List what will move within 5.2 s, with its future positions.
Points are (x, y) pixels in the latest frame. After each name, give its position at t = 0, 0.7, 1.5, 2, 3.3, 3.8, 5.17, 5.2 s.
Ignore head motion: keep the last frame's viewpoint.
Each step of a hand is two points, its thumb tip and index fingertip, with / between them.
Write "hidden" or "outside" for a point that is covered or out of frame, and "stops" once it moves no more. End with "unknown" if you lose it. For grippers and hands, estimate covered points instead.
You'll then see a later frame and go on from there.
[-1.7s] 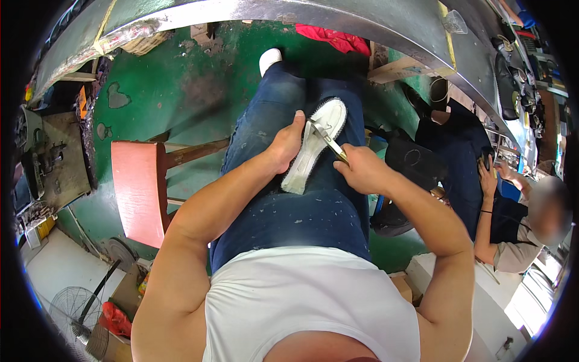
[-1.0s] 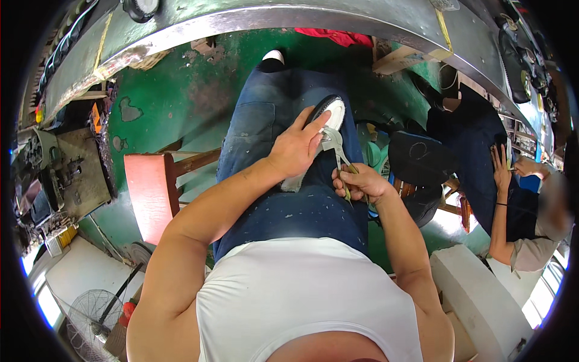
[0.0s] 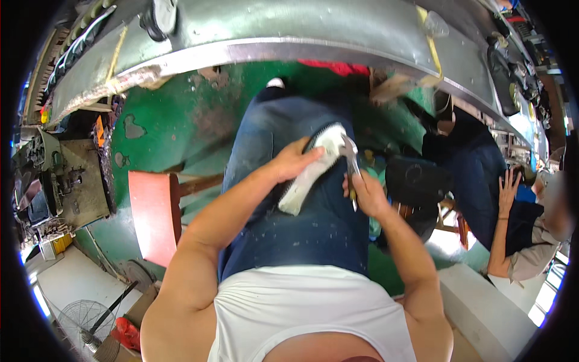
metal lasting pliers: (351, 165) (358, 165) (361, 163) (341, 177) (314, 160) (312, 156) (325, 181) (324, 180)
black shoe with white insole: (312, 168) outside outside hidden hidden hidden hidden hidden
black shoe with white insole: (160, 18) (160, 18) (157, 37) (294, 168) (295, 168) (297, 166) (319, 160) (319, 159)
left hand: (320, 149)/(318, 144) outside outside (299, 158)/(290, 116) (286, 141)/(291, 120) (288, 131)/(292, 116) (304, 192)/(299, 156) (303, 192)/(299, 155)
right hand: (354, 175)/(347, 180) (365, 169)/(349, 180) (369, 165)/(351, 177) (343, 205)/(339, 192) (320, 177)/(322, 164) (325, 181)/(329, 169) (343, 198)/(339, 175) (343, 195)/(338, 172)

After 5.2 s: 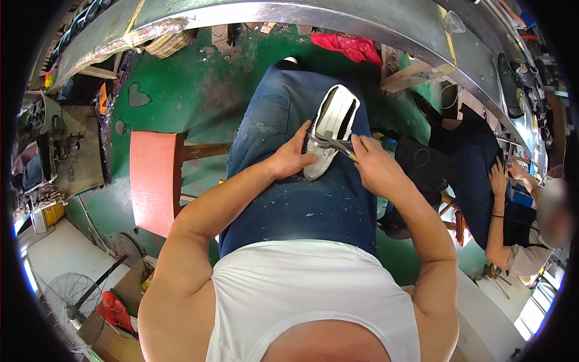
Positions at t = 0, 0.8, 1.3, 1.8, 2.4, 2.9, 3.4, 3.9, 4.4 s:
metal lasting pliers: (338, 146) (337, 143) (354, 117) (345, 114) (371, 147) (345, 137) (335, 137) (360, 137) (349, 144)
black shoe with white insole: (329, 131) (327, 123) (326, 123) (323, 125) (320, 94) (322, 132) (322, 133) (324, 132) (320, 131)
left hand: (315, 159)/(312, 123) (302, 110)/(306, 112) (321, 126)/(324, 103) (314, 136)/(301, 116) (325, 82)/(316, 58) (313, 103)/(324, 106) (312, 108)/(315, 107) (338, 112)/(323, 102) (335, 117)/(312, 104)
right hand: (356, 163)/(353, 139) (346, 168)/(350, 161) (361, 136)/(367, 138) (344, 134)/(351, 142) (363, 167)/(361, 158) (362, 160)/(364, 134) (339, 157)/(344, 155) (367, 152)/(360, 157) (361, 161)/(368, 168)

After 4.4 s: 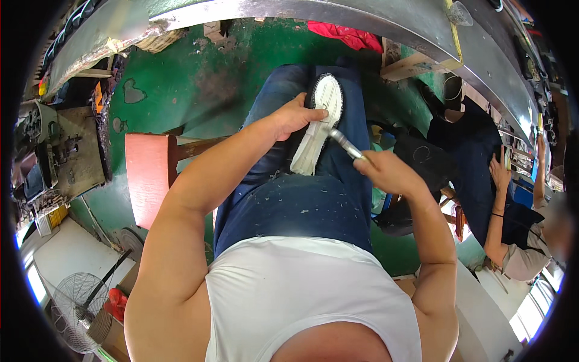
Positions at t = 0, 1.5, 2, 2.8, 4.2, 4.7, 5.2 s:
metal lasting pliers: (345, 143) (443, 79) outside hidden (369, 143) (334, 127) (330, 118)
black shoe with white insole: (317, 124) (277, 108) outside outside hidden hidden hidden
black shoe with white insole: hidden hidden hidden hidden (321, 129) (307, 129) (308, 130)
left hand: (330, 113)/(307, 97) (300, 64)/(298, 65) unknown
right hand: (356, 161)/(364, 168) (440, 99)/(434, 99) outside outside (359, 162)/(357, 154) (334, 151)/(326, 145) (340, 141)/(342, 132)

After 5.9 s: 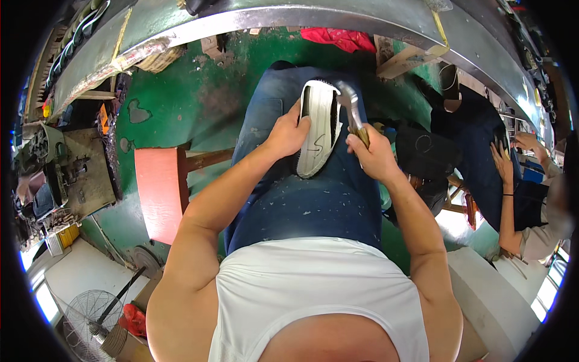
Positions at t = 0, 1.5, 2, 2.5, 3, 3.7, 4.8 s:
metal lasting pliers: (354, 115) (342, 131) (342, 119) (358, 141) (362, 146) (342, 139) (328, 137)
left hand: (308, 120)/(305, 98) (310, 132)/(308, 110) (318, 148)/(327, 120) (300, 157)/(298, 118) (328, 111)/(322, 101) (310, 136)/(311, 131) (293, 112)/(317, 122)
right hand: (349, 134)/(350, 135) (355, 150)/(358, 136) (350, 133)/(357, 132) (353, 167)/(355, 160) (363, 171)/(361, 164) (361, 166)/(363, 161) (339, 153)/(351, 154)

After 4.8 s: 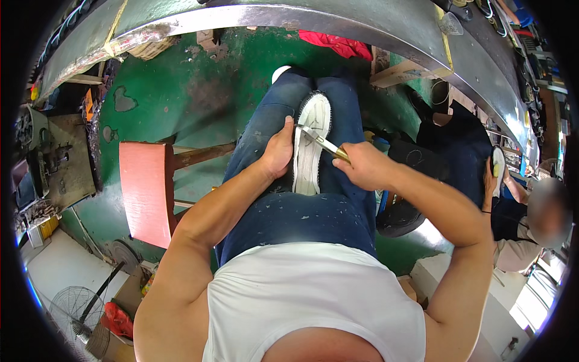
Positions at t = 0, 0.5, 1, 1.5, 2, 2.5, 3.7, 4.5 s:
metal lasting pliers: (326, 145) (337, 155) (342, 117) (334, 174) (339, 171) (350, 152) (360, 146) (366, 147)
black shoe with white insole: (311, 143) (318, 142) (317, 144) (316, 141) (319, 142) (320, 137) outside outside
black shoe with white insole: outside outside outside outside outside outside outside (292, 163)
left hand: (291, 116)/(314, 128) (319, 122)/(321, 115) (323, 128)/(319, 119) (322, 131)/(312, 116) (314, 164)/(299, 127) (316, 149)/(298, 115) outside (270, 196)/(271, 149)
right hand: (336, 162)/(347, 164) (341, 170)/(334, 176) (348, 131)/(358, 144) (347, 186)/(353, 189) (357, 183)/(363, 194) (355, 165)/(351, 173) (369, 152)/(351, 163) (373, 156)/(352, 159)

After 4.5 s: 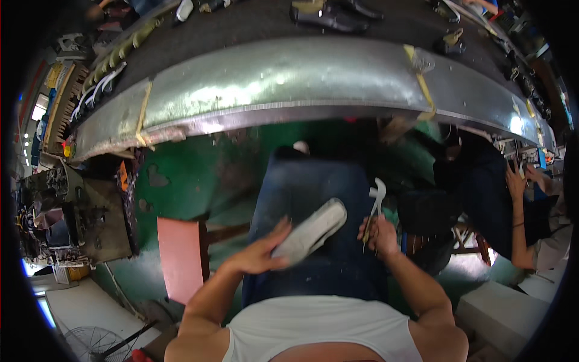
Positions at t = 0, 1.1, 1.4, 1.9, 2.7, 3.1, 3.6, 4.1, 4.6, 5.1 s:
metal lasting pliers: (375, 206) (334, 213) (338, 209) (327, 194) (322, 206) (364, 223) (344, 232) (333, 254) (384, 256) (414, 223)
black shoe with white insole: (308, 234) (309, 213) (316, 212) (313, 207) (312, 212) (302, 223) (285, 232) (293, 243) (306, 255) (290, 234)
left hand: (288, 264)/(287, 225) (299, 196)/(300, 169) (305, 191)/(304, 165) (301, 175)/(301, 160) (304, 174)/(305, 163) (292, 224)/(304, 193) (272, 249)/(287, 206) (286, 264)/(302, 226) (293, 272)/(310, 236) (277, 250)/(282, 221)
right hand: (383, 213)/(365, 220) (336, 234)/(328, 234) (342, 231)/(337, 229) (327, 206)/(330, 202) (333, 229)/(337, 218) (367, 249)/(366, 244) (359, 250)/(352, 235) (360, 273)/(364, 273) (404, 270)/(401, 268) (419, 249)/(415, 241)

